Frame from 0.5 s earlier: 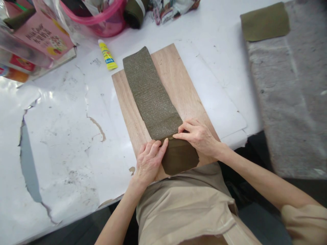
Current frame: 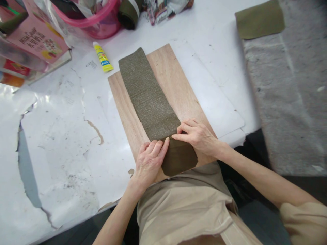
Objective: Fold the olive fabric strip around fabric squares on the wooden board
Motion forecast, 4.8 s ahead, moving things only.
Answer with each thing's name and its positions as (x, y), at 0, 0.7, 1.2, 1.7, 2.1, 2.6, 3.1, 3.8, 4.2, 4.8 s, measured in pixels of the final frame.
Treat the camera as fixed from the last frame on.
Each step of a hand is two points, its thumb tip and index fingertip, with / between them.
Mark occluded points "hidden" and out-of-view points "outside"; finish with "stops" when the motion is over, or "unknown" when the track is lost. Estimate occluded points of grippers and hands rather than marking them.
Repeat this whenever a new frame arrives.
left hand: (162, 151)/(169, 139) (163, 149)/(171, 138) (165, 149)/(172, 137) (166, 148)/(175, 135) (169, 147)/(178, 135) (169, 145)/(181, 134) (169, 149)/(176, 139) (173, 154)/(177, 146) (174, 153)/(178, 142) (173, 148)/(179, 136)
right hand: (180, 138)/(173, 137) (183, 134)/(178, 134) (183, 136)/(178, 136) (187, 133)/(181, 134) (188, 134)/(181, 133) (196, 130)/(185, 128) (189, 134)/(183, 131) (188, 133)/(185, 133) (188, 134)/(185, 133) (190, 134)/(181, 132)

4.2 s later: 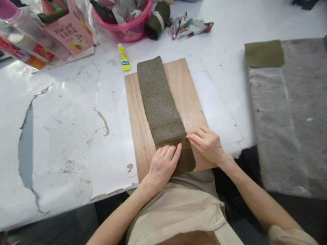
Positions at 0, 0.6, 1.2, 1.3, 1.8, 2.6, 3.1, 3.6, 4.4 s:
olive fabric square: (181, 157) (182, 157) (178, 157) (177, 157) (178, 160) (174, 158) (172, 158) (167, 161) (149, 156)
left hand: (175, 155)/(180, 145) (174, 150)/(181, 140) (170, 155)/(171, 148) (169, 156)/(170, 150) (170, 151)/(171, 142) (158, 152)/(158, 156) (155, 154)/(155, 159) (158, 153)/(163, 155) (133, 151)/(139, 153)
right hand: (190, 139)/(187, 138) (192, 140)/(184, 137) (195, 140)/(189, 138) (185, 142)/(183, 140) (180, 145)/(182, 146) (181, 143)/(183, 140) (175, 141)/(176, 141) (165, 143)/(165, 144) (168, 144)/(166, 143)

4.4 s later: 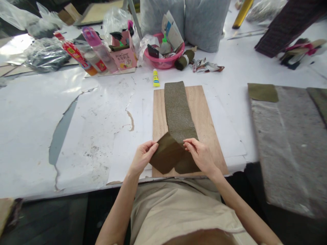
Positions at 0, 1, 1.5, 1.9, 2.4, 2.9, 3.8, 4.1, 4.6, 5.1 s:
olive fabric square: (167, 153) (136, 145) (136, 145) (139, 143) (136, 146) (162, 157) (165, 167) (165, 166) (167, 169) (168, 166)
olive fabric square: (186, 162) (183, 159) (182, 159) (183, 159) (180, 160) (190, 164) stops
left hand: (158, 144)/(159, 148) (114, 142)/(112, 137) (169, 155)/(173, 151) (128, 143)/(124, 140) (129, 143)/(129, 145) (154, 152)/(153, 147) (160, 156)/(162, 159) (159, 157)/(161, 157) (167, 156)/(167, 157) (165, 155)/(166, 150)
right hand: (187, 143)/(183, 144) (182, 145)/(182, 145) (182, 144)/(182, 141) (185, 144)/(186, 137) (173, 142)/(173, 138) (165, 147)/(166, 148) (164, 160)/(165, 161) (164, 160)/(167, 161) (165, 161)/(168, 163) (170, 158)/(173, 159)

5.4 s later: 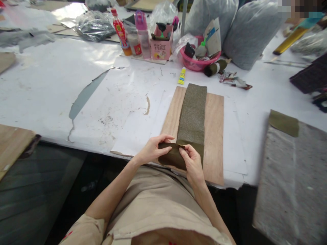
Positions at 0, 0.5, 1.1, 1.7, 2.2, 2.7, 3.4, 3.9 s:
left hand: (171, 149)/(174, 139) (170, 140)/(169, 128) (171, 150)/(172, 146) (180, 161)/(185, 157) (179, 160)/(186, 155) (179, 160)/(185, 156) (179, 160)/(184, 156) (179, 155)/(183, 150)
right hand: (180, 149)/(181, 151) (184, 150)/(185, 152) (185, 149)/(188, 143) (190, 157)/(188, 155) (190, 155)/(188, 157) (192, 155)/(190, 154) (187, 152)/(187, 153) (187, 154)/(186, 151)

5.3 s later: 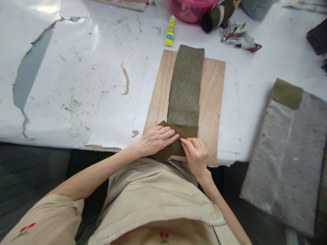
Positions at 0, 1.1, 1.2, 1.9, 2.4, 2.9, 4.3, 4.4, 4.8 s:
left hand: (170, 141)/(178, 136) (173, 142)/(182, 140) (173, 143)/(181, 139) (173, 143)/(182, 141) (174, 143)/(182, 141) (174, 144)/(182, 142) (173, 145)/(183, 143) stops
right hand: (184, 144)/(181, 140) (185, 145)/(182, 144) (185, 145)/(183, 143) (185, 147)/(184, 144) (187, 148)/(185, 144) stops

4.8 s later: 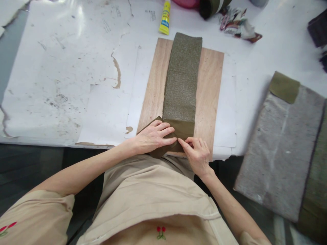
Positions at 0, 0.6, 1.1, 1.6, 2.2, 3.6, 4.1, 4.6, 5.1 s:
olive fabric square: (159, 137) (158, 137) (158, 139) (159, 141) (116, 100) (113, 100) stops
olive fabric square: (181, 133) (181, 133) (181, 133) (181, 133) (175, 138) (182, 134) (185, 130) (186, 131) (187, 131)
left hand: (168, 141)/(176, 139) (168, 140)/(173, 138) (169, 138)/(172, 136) (176, 139)/(175, 137) (102, 84)/(101, 77) (170, 119)/(170, 120) (165, 120)/(169, 120) stops
right hand: (185, 145)/(179, 139) (188, 144)/(186, 141) (178, 137)/(180, 140) (180, 139)/(180, 144) (177, 123)/(177, 119) (180, 121)/(176, 120) (182, 122)/(175, 118) (183, 123)/(174, 120) (186, 122)/(179, 121)

